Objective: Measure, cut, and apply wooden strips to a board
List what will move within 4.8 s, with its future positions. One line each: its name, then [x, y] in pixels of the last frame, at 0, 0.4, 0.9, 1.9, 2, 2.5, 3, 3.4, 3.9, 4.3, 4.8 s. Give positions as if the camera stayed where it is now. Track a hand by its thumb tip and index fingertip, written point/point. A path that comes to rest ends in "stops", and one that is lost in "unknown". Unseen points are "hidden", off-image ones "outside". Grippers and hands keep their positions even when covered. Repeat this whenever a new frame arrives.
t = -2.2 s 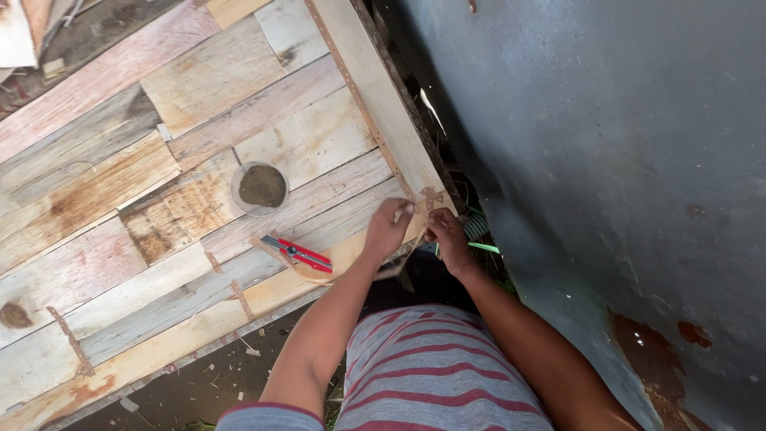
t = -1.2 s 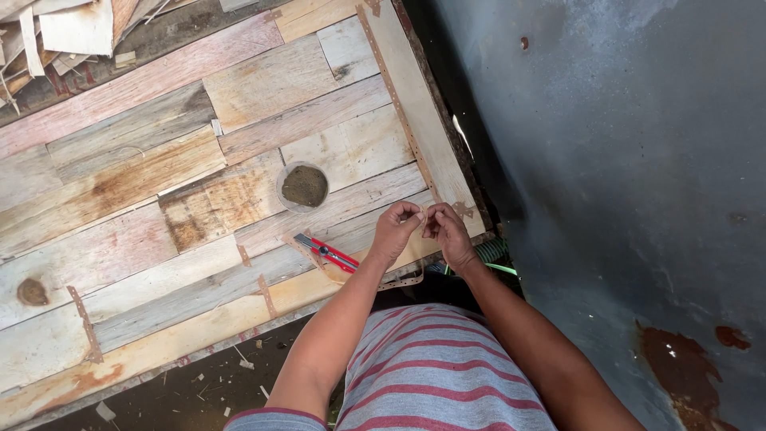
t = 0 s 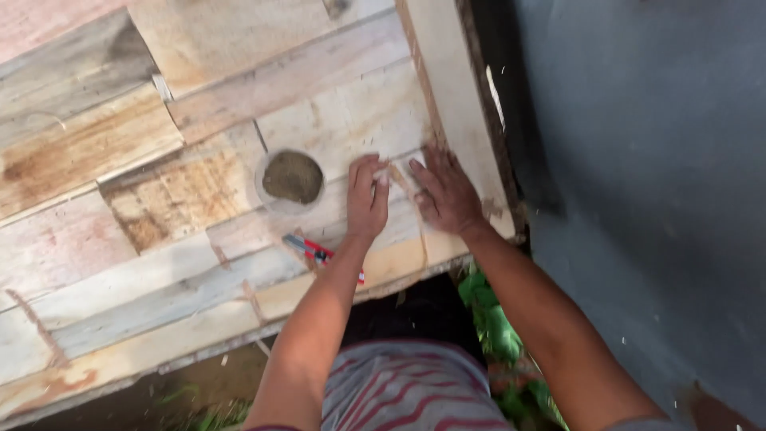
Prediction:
long brown perforated tape strip: [424, 257] [427, 244] [417, 243] [408, 238] [408, 235] [403, 225] [407, 219] [415, 255] [396, 240] [387, 250] [356, 250]
left hand: [387, 181]/[389, 172] [388, 184]/[386, 167] [395, 179]/[387, 155] [395, 177]/[383, 150] [396, 179]/[383, 149] [396, 178]/[380, 146] [395, 179]/[385, 152] [376, 168]/[378, 150] [317, 169]/[341, 155] [293, 166]/[304, 158] [242, 122]/[238, 124]
right hand: [425, 198]/[413, 165] [403, 153]/[400, 108] [496, 71]/[470, 41] outside [371, 3]/outside outside outside [399, 129]/[399, 118] [392, 200]/[390, 193] [373, 213]/[375, 219] [331, 195]/[336, 179]

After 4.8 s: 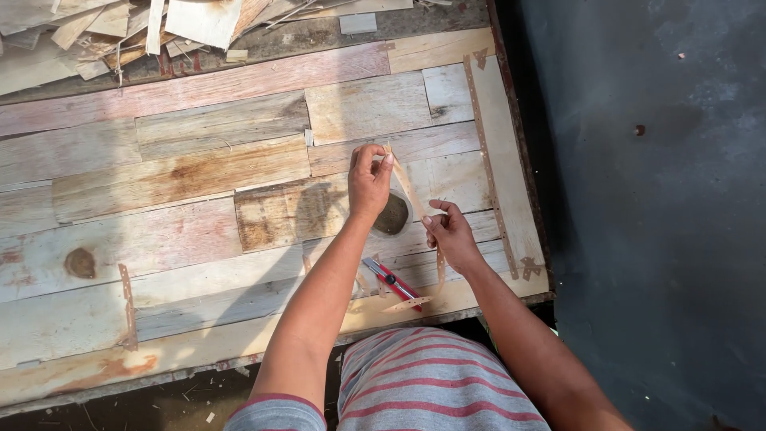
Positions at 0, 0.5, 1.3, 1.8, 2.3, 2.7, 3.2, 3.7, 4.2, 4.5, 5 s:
long brown perforated tape strip: [440, 261] [444, 228] [438, 229] [446, 169] [439, 159] stops
left hand: [387, 154]/[382, 156] [380, 117]/[372, 113] [357, 160]/[367, 163] [400, 89]/[422, 101] [411, 81]/[409, 74] [422, 77]/[415, 88] [420, 75]/[418, 74] [420, 67]/[419, 67] [421, 67]/[418, 68] [420, 67]/[409, 64] [422, 65]/[412, 62]
right hand: [426, 218]/[430, 208] [445, 185]/[443, 192] [407, 175]/[404, 183] [439, 123]/[438, 130] [436, 118]/[437, 127] [438, 123]/[438, 127] [439, 120]/[438, 127] [438, 121]/[437, 129] [435, 125]/[436, 133] [436, 128]/[435, 137] [441, 131]/[443, 143]

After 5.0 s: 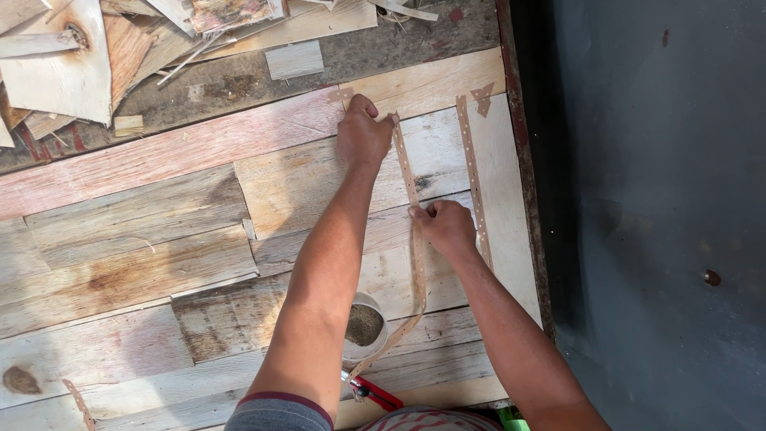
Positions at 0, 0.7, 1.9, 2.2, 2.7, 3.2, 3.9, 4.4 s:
round plastic cup with brown sponge: [363, 326] [363, 326] [363, 326] [363, 326] [363, 326] [354, 310] [373, 291] [386, 280]
long brown perforated tape strip: [419, 261] [430, 268] [432, 272] [434, 267] [433, 267] [425, 276] [425, 276] [424, 257]
left hand: [392, 117]/[376, 116] [386, 114]/[379, 119] [437, 171]/[425, 128] [421, 204]/[403, 150] [397, 212]/[402, 185] [343, 286]/[343, 272] [359, 275]/[365, 269] [370, 238]/[378, 224]
right hand: [420, 210]/[424, 221] [414, 209]/[433, 222] [417, 215]/[432, 224] [421, 214]/[433, 222] [426, 225]/[434, 222] [357, 331]/[360, 313] [373, 310]/[378, 307] [409, 259]/[434, 234]

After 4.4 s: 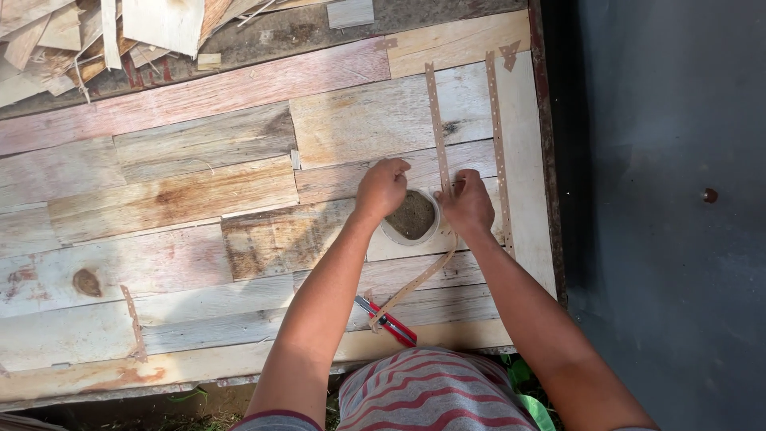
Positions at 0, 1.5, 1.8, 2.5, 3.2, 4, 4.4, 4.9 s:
red utility knife: [388, 322] [382, 317] [393, 343] [478, 220] [477, 181] [489, 188] stops
long brown perforated tape strip: [446, 201] [446, 208] [446, 208] [446, 208] [446, 208] [443, 204] [460, 262] [453, 287]
left hand: [400, 175]/[408, 166] [405, 219]/[403, 209] [408, 230]/[407, 222] [424, 193]/[409, 162] [439, 183]/[440, 134] [430, 167]/[441, 148] [427, 168]/[440, 152] [431, 165]/[436, 155]
right hand: [434, 198]/[457, 178] [385, 327]/[389, 312] [406, 350]/[397, 337] [477, 232]/[481, 217] [487, 193]/[479, 178] [434, 208]/[450, 193] [448, 223]/[449, 215] [437, 252]/[435, 240]

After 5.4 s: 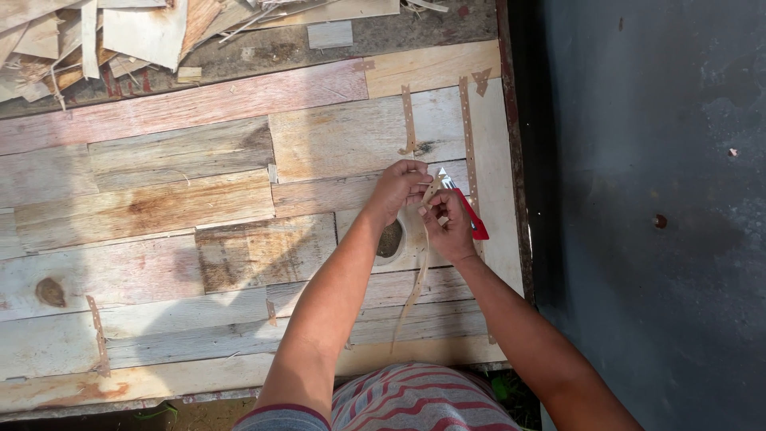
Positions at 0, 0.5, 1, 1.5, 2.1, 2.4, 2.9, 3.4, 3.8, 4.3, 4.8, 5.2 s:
long brown perforated tape strip: [423, 266] [404, 268] [342, 272] [383, 286] stops
short brown perforated tape piece: [410, 126] [410, 126] [410, 126] [410, 126] [410, 118] [404, 111] stops
left hand: [424, 174]/[426, 167] [375, 202]/[368, 182] [297, 244]/[297, 235] [379, 183]/[356, 154] [396, 122]/[396, 122] [378, 112]/[379, 118] [367, 112]/[370, 121] [374, 120]/[376, 129] [373, 136]/[374, 134] [380, 140]/[375, 142] [396, 144]/[391, 155] [382, 132]/[394, 135]
right hand: [422, 207]/[432, 204] [390, 233]/[397, 229] [359, 266]/[361, 256] [371, 234]/[386, 224] [413, 159]/[422, 139] [409, 147]/[418, 126] [394, 144]/[404, 116] [388, 167]/[380, 142] [365, 241]/[367, 212] [375, 216]/[369, 206] [408, 135]/[410, 122] [405, 156]/[406, 136]

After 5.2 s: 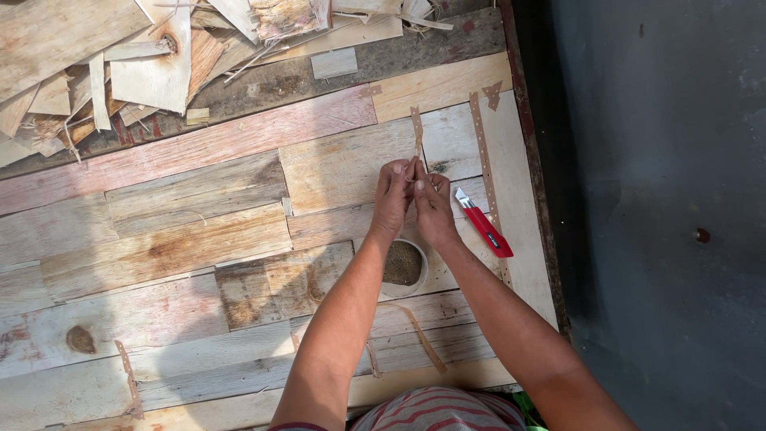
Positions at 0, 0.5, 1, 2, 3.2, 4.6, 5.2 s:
short brown perforated tape piece: [418, 145] [423, 152] [422, 150] [418, 150] [422, 153] [423, 158] [424, 159]
left hand: [398, 163]/[409, 162] [417, 181]/[410, 173] [426, 186]/[412, 170] [397, 169]/[414, 170] [393, 177]/[415, 178] [392, 181]/[417, 185] [392, 186]/[415, 193]
right hand: [422, 183]/[421, 161] [418, 218]/[406, 205] [394, 270]/[401, 251] [421, 196]/[419, 175] [449, 185]/[426, 179] [460, 195]/[428, 196] [433, 199]/[439, 205]

